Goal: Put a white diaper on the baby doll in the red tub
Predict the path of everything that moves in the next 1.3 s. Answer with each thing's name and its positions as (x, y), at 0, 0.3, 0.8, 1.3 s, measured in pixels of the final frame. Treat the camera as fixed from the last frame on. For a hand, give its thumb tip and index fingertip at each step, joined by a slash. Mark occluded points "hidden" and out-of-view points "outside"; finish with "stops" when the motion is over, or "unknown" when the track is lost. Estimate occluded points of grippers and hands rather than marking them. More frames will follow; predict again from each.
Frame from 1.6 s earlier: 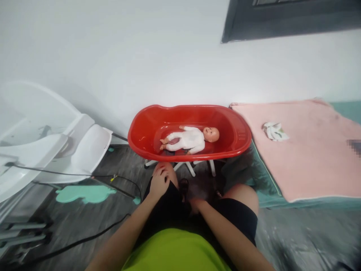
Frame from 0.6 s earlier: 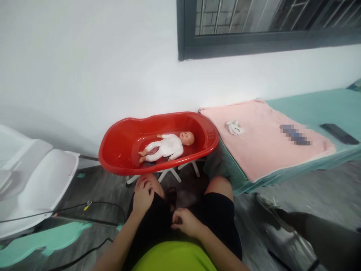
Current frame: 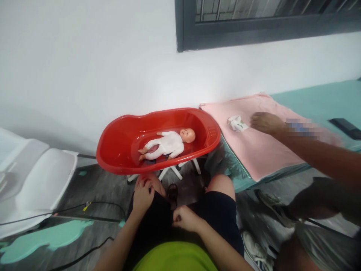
left hand: (151, 186)/(152, 183) (150, 188)/(154, 187) (157, 157)/(161, 158) (162, 155)/(166, 156)
right hand: (173, 227)/(174, 224) (191, 190)/(192, 194) (235, 130)/(234, 132) (230, 123)/(240, 122)

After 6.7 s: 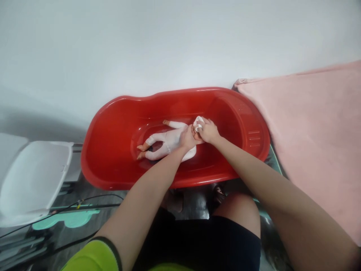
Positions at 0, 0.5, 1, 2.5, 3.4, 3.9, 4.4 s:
small white patterned cloth: (199, 124) (201, 124) (200, 125) (199, 127) (172, 141) (180, 136) (177, 135)
right hand: (198, 126)/(196, 121) (203, 125)/(200, 119) (197, 131)/(200, 122) (192, 131)/(190, 124) (175, 139)/(168, 135) (179, 136)/(177, 128) (178, 136)/(175, 130)

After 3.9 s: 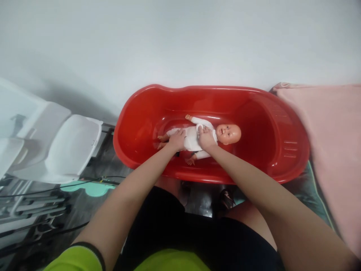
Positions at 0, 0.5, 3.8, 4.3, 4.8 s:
small white patterned cloth: (201, 133) (198, 132) (187, 129) (190, 131) (194, 132)
right hand: (200, 133)/(199, 125) (199, 133)/(196, 126) (185, 132)/(186, 126) unknown

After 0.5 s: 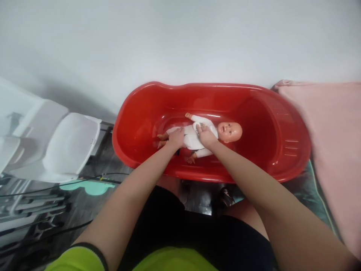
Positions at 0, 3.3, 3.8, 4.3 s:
small white patterned cloth: (199, 130) (187, 128) (190, 129) (194, 131)
right hand: (200, 132)/(196, 125) (185, 130)/(186, 124) unknown

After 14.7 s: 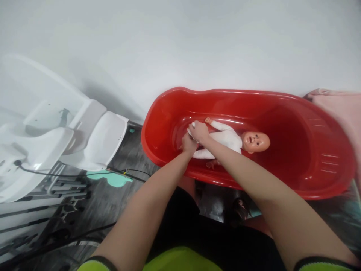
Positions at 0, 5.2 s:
small white patterned cloth: (193, 126) (229, 134)
right hand: (191, 124)/(192, 126) (226, 135)/(228, 133)

